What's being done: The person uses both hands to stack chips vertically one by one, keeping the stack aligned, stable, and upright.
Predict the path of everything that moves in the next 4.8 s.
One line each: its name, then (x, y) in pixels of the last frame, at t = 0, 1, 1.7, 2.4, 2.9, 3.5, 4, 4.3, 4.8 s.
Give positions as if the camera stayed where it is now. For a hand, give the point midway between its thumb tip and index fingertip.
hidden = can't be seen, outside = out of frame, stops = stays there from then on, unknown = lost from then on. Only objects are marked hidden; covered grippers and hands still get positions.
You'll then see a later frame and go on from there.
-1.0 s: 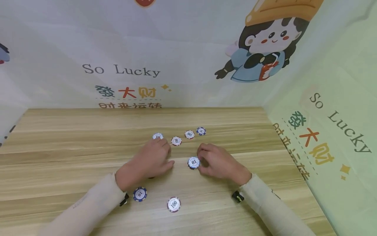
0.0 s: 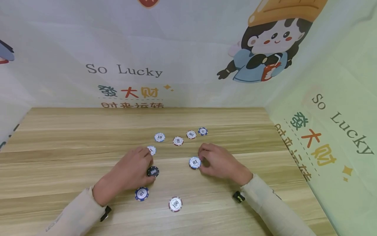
black 100 poker chip: (153, 172) (155, 169) (162, 166) (171, 163) (178, 161) (188, 160) (193, 161) stops
left hand: (151, 169) (152, 166) (158, 162) (166, 159) (173, 157) (182, 156) (188, 156) stops

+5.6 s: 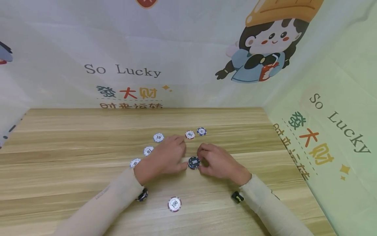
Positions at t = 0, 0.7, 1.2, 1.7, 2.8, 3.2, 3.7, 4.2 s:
light blue 10 poker chip: (135, 163) (135, 163) (135, 163) (135, 164) (139, 163) (145, 163) (154, 161) (165, 161)
left hand: (180, 156) (158, 156) (143, 160) (136, 162) (136, 163) (141, 161) (150, 158) (160, 158)

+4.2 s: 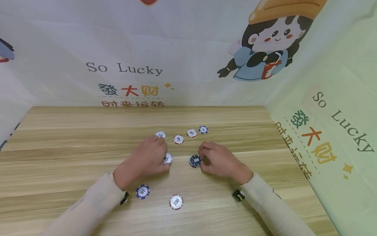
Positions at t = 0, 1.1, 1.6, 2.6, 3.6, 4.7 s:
light blue 10 poker chip: (167, 159) (185, 160) (192, 160) (197, 159) stops
left hand: (162, 156) (180, 157) (185, 157) (191, 156) (174, 171) (174, 195)

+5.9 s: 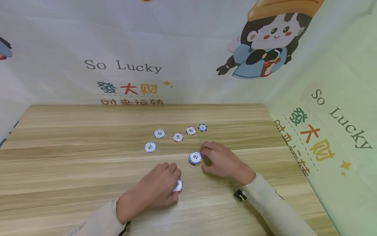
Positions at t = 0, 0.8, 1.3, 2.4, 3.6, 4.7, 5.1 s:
red and white 100 poker chip: (177, 186) (181, 174) (185, 165) (196, 156) stops
left hand: (172, 180) (176, 169) (182, 161) (191, 153) (173, 160) (144, 183) (141, 183)

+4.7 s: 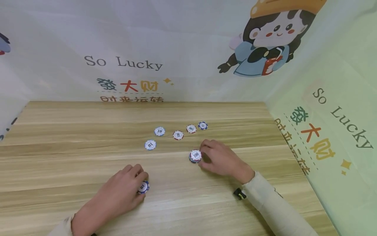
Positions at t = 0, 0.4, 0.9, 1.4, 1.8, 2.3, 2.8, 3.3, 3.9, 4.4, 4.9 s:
dark blue 10 poker chip: (143, 187) (143, 186) (144, 185) (145, 184) (147, 181) (150, 179) (154, 177) (160, 175) (167, 173) (172, 171) (177, 169)
left hand: (144, 181) (141, 181) (140, 181) (141, 179) (143, 177) (147, 174) (149, 172) (155, 171) (161, 169) (166, 168) (171, 163)

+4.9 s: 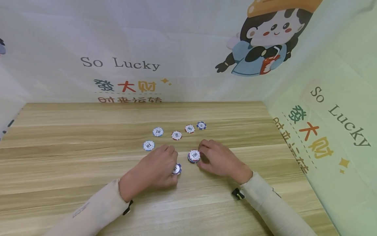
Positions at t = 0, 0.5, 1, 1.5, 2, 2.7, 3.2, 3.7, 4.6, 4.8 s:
dark blue 10 poker chip: (176, 169) (180, 166) (184, 160) (188, 157) (193, 154) stops
left hand: (170, 164) (174, 160) (178, 156) (182, 154) (187, 152) (189, 151) (181, 151) (162, 148) (145, 147) (145, 148)

